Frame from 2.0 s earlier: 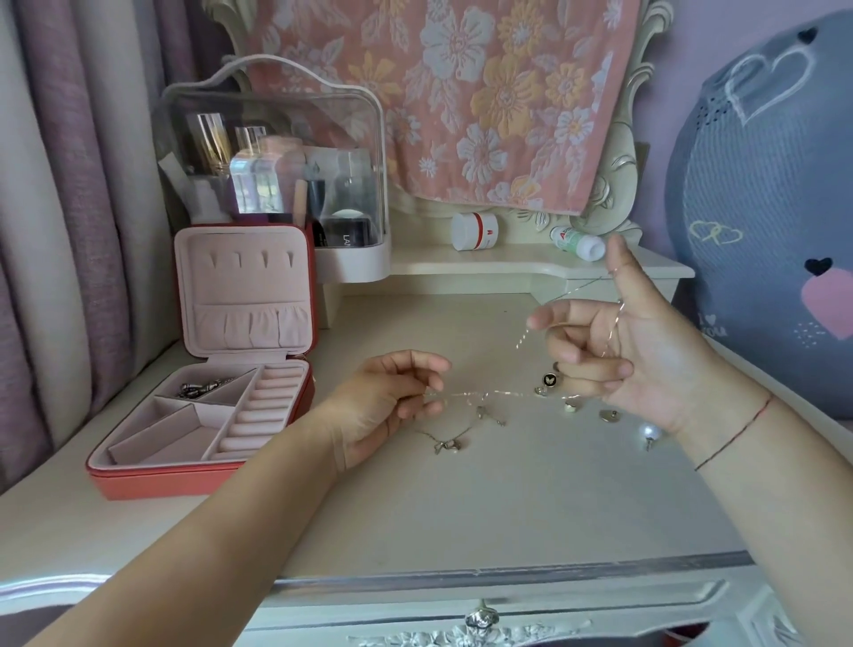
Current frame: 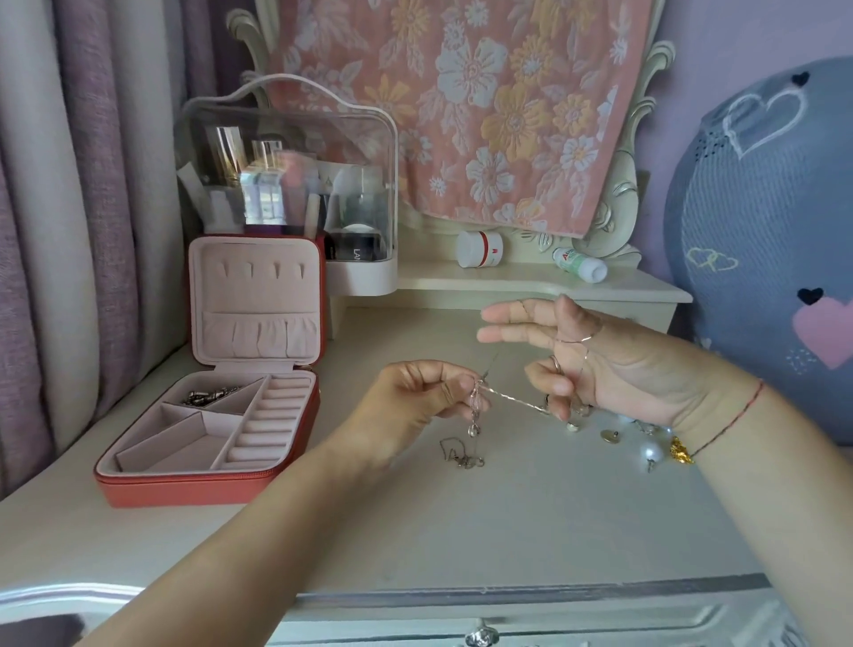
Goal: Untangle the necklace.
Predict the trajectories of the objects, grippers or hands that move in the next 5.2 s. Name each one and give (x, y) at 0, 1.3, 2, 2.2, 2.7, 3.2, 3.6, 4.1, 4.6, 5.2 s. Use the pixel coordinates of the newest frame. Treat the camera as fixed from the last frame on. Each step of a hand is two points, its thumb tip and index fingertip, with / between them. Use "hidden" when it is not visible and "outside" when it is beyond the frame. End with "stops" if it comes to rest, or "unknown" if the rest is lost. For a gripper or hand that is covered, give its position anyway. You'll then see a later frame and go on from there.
tangled thin silver necklace with pendants: (482, 400) (469, 421) (483, 423) (473, 423) (472, 420) (474, 418) (468, 418) (472, 420) (471, 421) (473, 427)
left hand: (473, 381)/(484, 391) (468, 371)/(475, 384) (481, 387)/(480, 387) (479, 388)/(477, 389) (473, 386)/(471, 387) (485, 394)/(482, 393) (471, 380)/(469, 387) (470, 383)/(469, 390) (473, 382)/(474, 396) (470, 391)/(470, 399)
right hand: (538, 302)/(475, 342) (470, 395)/(472, 400) (487, 388)/(488, 385) (485, 391)/(490, 388) (489, 388)/(493, 383) (491, 383)/(490, 383) (495, 371)/(496, 390) (495, 375)/(485, 364) (478, 386)/(474, 380) (476, 395)/(479, 398)

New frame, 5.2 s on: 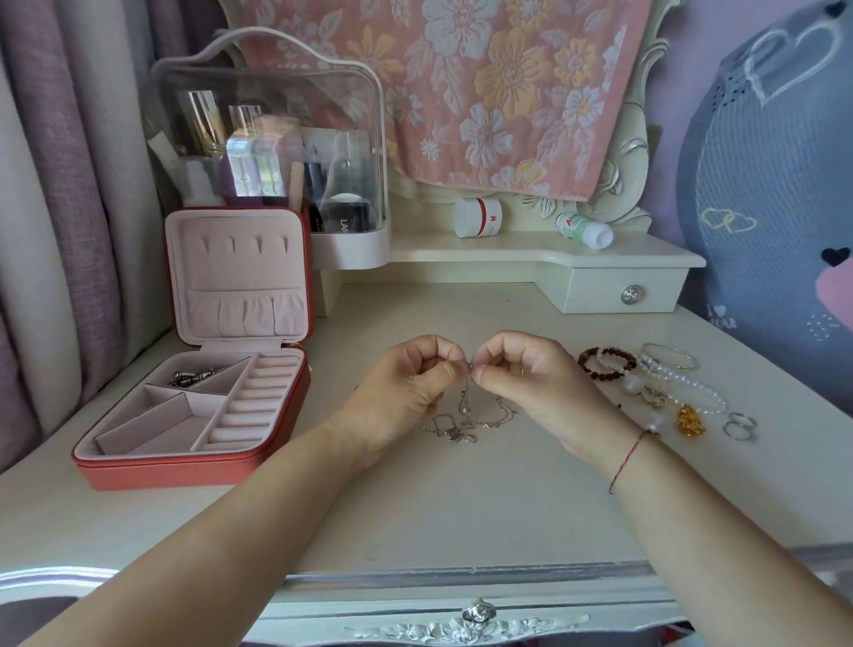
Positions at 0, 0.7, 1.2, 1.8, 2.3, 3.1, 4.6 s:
left hand: (462, 365)/(461, 373) (464, 376)/(462, 383) (443, 339)/(450, 352) (448, 338)/(433, 356) (464, 352)/(458, 365) (476, 376)/(478, 374) (472, 376)/(473, 386)
right hand: (469, 370)/(471, 372) (471, 391)/(479, 391) (489, 362)/(494, 360) (476, 393)/(471, 395) (495, 363)/(493, 362) (485, 368)/(483, 373) (481, 378)/(488, 378)

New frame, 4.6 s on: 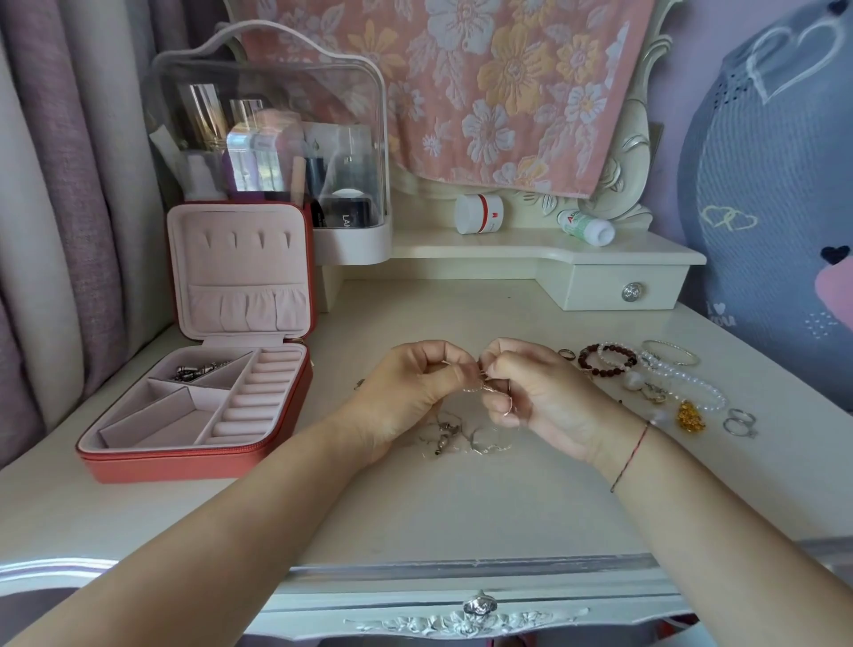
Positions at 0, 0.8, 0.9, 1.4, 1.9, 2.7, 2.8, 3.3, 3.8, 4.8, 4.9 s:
tangled thin silver necklace with pendants: (469, 414) (465, 420) (470, 411) (474, 413) (471, 413) (479, 406) (475, 403) (473, 389) (474, 393) stops
left hand: (474, 371)/(475, 381) (466, 358)/(464, 367) (465, 359)/(464, 371) (463, 359)/(459, 369) (467, 362)/(460, 372) (478, 365)/(476, 369) (472, 355)/(474, 367) (458, 338)/(458, 359) (453, 368)/(457, 360) (445, 335)/(438, 362) (445, 335)/(429, 356)
right hand: (484, 373)/(491, 373) (468, 367)/(475, 369) (471, 366)/(479, 370) (474, 365)/(478, 367) (492, 352)/(485, 352) (509, 326)/(504, 337) (508, 326)/(508, 334) (515, 325)/(523, 339) (513, 323)/(518, 331) (514, 322)/(513, 338) (512, 324)/(514, 339)

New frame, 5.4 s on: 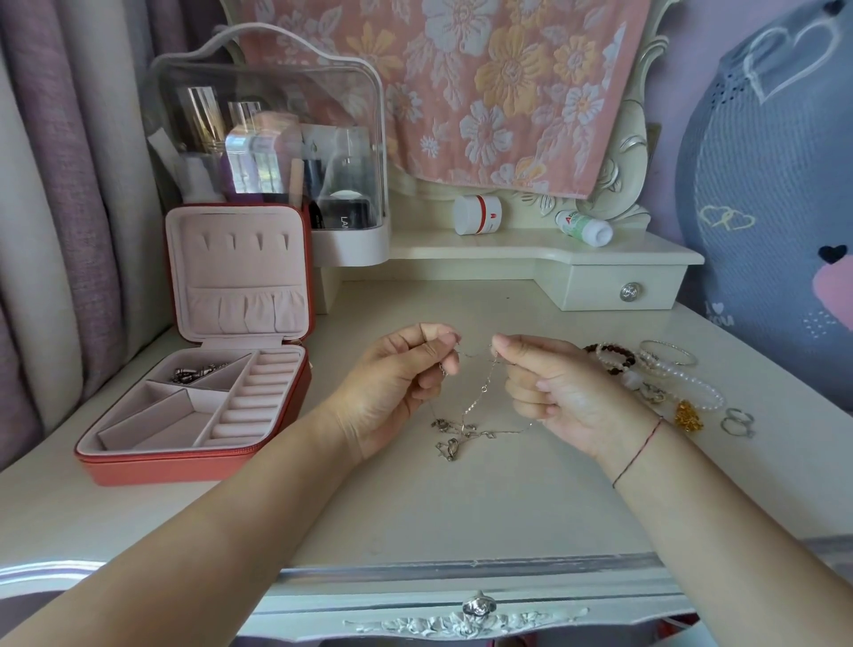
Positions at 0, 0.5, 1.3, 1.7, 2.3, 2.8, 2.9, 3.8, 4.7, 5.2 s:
tangled thin silver necklace with pendants: (473, 403) (469, 412) (457, 413) (460, 376) (476, 362) (476, 382) (472, 384) (468, 384) (509, 370) (505, 417)
left hand: (457, 342)/(458, 343) (454, 337)/(458, 338) (450, 333)/(458, 334) (425, 315)/(431, 315) (403, 289)/(408, 286) (395, 290)/(394, 294) (403, 282)/(402, 284) (423, 265)/(434, 268) (427, 294)/(431, 304) (440, 337)/(465, 311)
right hand: (494, 342)/(495, 357) (499, 346)/(508, 345) (447, 389)/(445, 374) (524, 328)/(516, 344) (626, 253)/(616, 253) (571, 334)/(545, 331) (552, 360)/(544, 344) (540, 334)/(516, 341) (657, 359)/(611, 373) (638, 313)/(580, 293)

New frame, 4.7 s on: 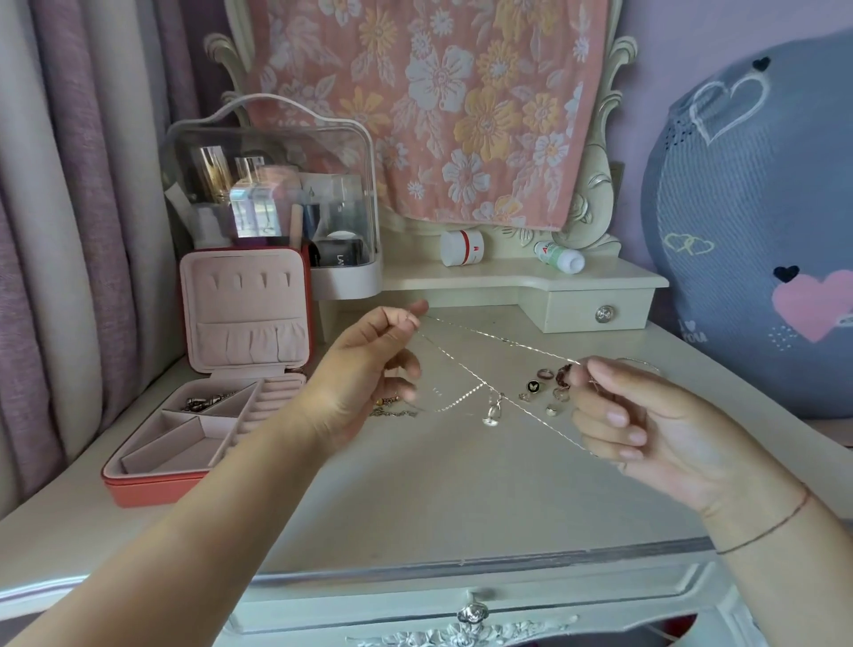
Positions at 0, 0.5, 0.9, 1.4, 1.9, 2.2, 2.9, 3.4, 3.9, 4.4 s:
tangled thin silver necklace with pendants: (485, 387) (484, 428) (475, 418) (457, 474) (453, 483) (450, 483) (447, 491) (446, 482) (446, 467) (442, 458)
left hand: (414, 323)/(418, 332) (427, 361)/(448, 337) (395, 345)/(416, 325) (392, 431)/(405, 368) (373, 472)/(397, 470) (420, 480)/(432, 469) (450, 479)/(446, 482) (449, 496)/(451, 475) (445, 452)/(446, 458) (442, 434)/(446, 454)
right hand: (598, 372)/(570, 386) (585, 335)/(540, 320) (602, 263)/(567, 245) (609, 379)/(576, 330) (541, 450)/(520, 441) (508, 465)/(508, 466) (455, 481)/(451, 470) (451, 494)/(454, 488) (453, 477)/(446, 456) (454, 438)/(454, 450)

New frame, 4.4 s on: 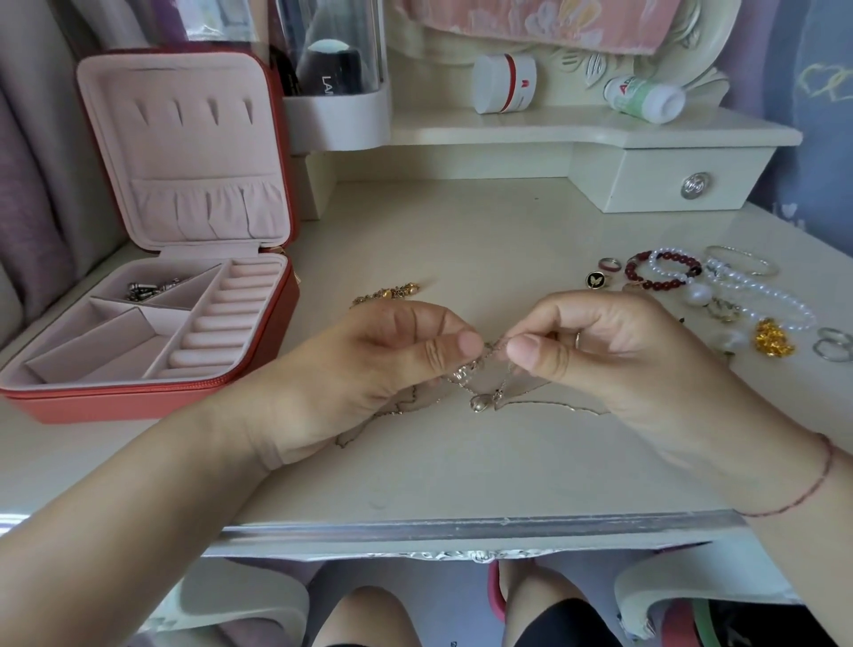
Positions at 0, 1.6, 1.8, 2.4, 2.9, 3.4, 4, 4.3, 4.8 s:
tangled thin silver necklace with pendants: (480, 380) hidden hidden hidden (496, 371) (510, 376) (507, 359) stops

